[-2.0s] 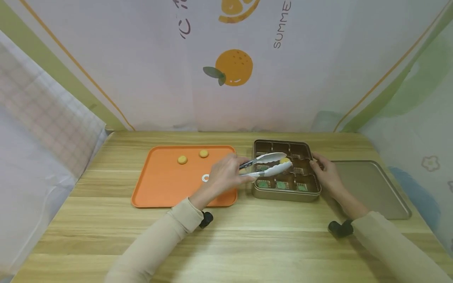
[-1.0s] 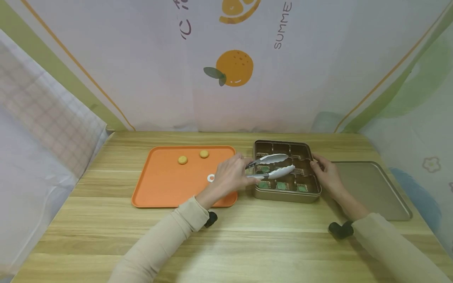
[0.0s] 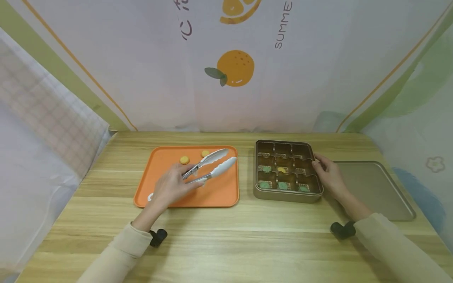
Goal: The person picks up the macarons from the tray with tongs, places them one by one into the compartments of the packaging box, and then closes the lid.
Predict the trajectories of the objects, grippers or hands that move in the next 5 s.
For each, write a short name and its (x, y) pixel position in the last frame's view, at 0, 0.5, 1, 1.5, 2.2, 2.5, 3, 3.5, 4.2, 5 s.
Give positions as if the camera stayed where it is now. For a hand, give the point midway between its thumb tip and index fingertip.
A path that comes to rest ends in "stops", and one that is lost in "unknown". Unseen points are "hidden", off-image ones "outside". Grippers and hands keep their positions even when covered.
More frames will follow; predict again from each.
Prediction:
white-tipped metal tongs: (194, 175) (161, 180) (148, 182) (151, 181) (149, 179) (149, 179) (149, 179) (152, 177) (187, 167) (255, 166)
yellow macaron: (185, 160) (185, 160) (185, 160) (185, 160) (183, 159) (183, 159) (183, 159) (186, 155) (224, 146) (292, 156)
left hand: (198, 177) (166, 179) (151, 180) (153, 180) (152, 177) (152, 177) (152, 179) (155, 177) (192, 168) (256, 168)

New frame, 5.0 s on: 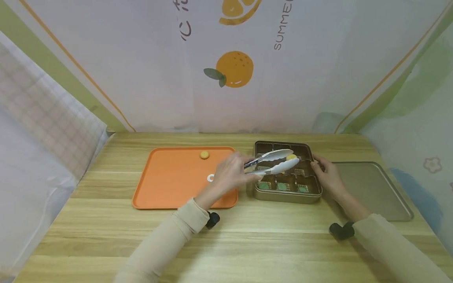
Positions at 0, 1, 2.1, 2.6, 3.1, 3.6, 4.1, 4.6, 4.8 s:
white-tipped metal tongs: (254, 167) (268, 171) (237, 168) (202, 172) (176, 176) (172, 176) (172, 174) stops
yellow macaron: (291, 157) (302, 166) (300, 172) stops
left hand: (255, 169) (269, 173) (240, 171) (206, 176) (180, 176) (174, 176) (174, 177) (175, 173) (176, 171)

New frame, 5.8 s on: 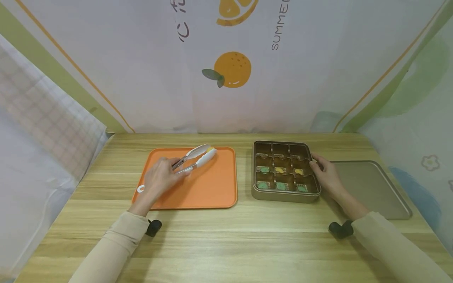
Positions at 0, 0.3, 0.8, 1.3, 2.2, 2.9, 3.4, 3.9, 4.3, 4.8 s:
white-tipped metal tongs: (178, 168) (189, 163) (214, 158) (233, 157) (236, 158) (196, 165) (139, 172) (105, 184) (94, 191) (93, 193)
yellow macaron: (210, 149) (221, 145) (246, 142) (266, 145) hidden (262, 155) stops
left hand: (182, 169) (193, 164) (218, 158) (236, 158) (238, 159) (200, 164) (143, 166) (110, 178) (99, 190) (99, 188)

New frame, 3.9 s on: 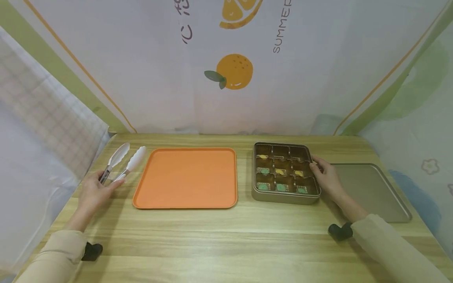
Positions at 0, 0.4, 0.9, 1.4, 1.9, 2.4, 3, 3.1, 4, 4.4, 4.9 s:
white-tipped metal tongs: (107, 182) (96, 189) stops
square metal box lid: (367, 191) (367, 191) (367, 191) (367, 191) (367, 191) (367, 191) (367, 191) (365, 191) (366, 194) (369, 199) (380, 199)
left hand: (112, 177) (101, 188) (100, 187) (99, 171) (221, 162) (313, 205) (336, 203) (335, 201) (337, 200) (341, 205) (351, 210)
right hand: (309, 160) (310, 160) (309, 160) (313, 160) (351, 165) (399, 187) (397, 193) (398, 193) (400, 199) (403, 204) (414, 202)

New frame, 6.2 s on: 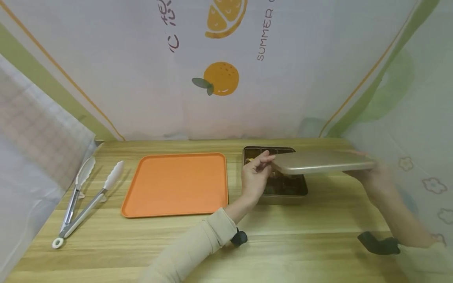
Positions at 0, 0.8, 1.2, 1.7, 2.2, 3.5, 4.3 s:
square metal box lid: (320, 161) (280, 165) (277, 164) (275, 167) stops
left hand: (271, 162) (244, 156) stops
right hand: (341, 159) (306, 160) (301, 161) (299, 164) stops

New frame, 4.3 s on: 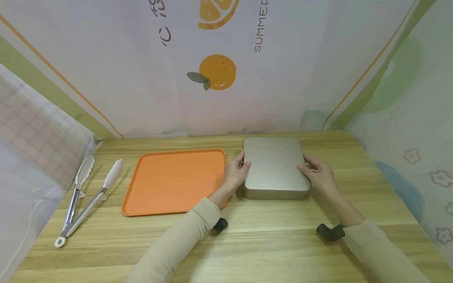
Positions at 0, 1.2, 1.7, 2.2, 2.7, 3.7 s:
left hand: (244, 154) (244, 155) (243, 147) (244, 139) stops
right hand: (299, 160) (299, 160) (299, 148) (295, 142) stops

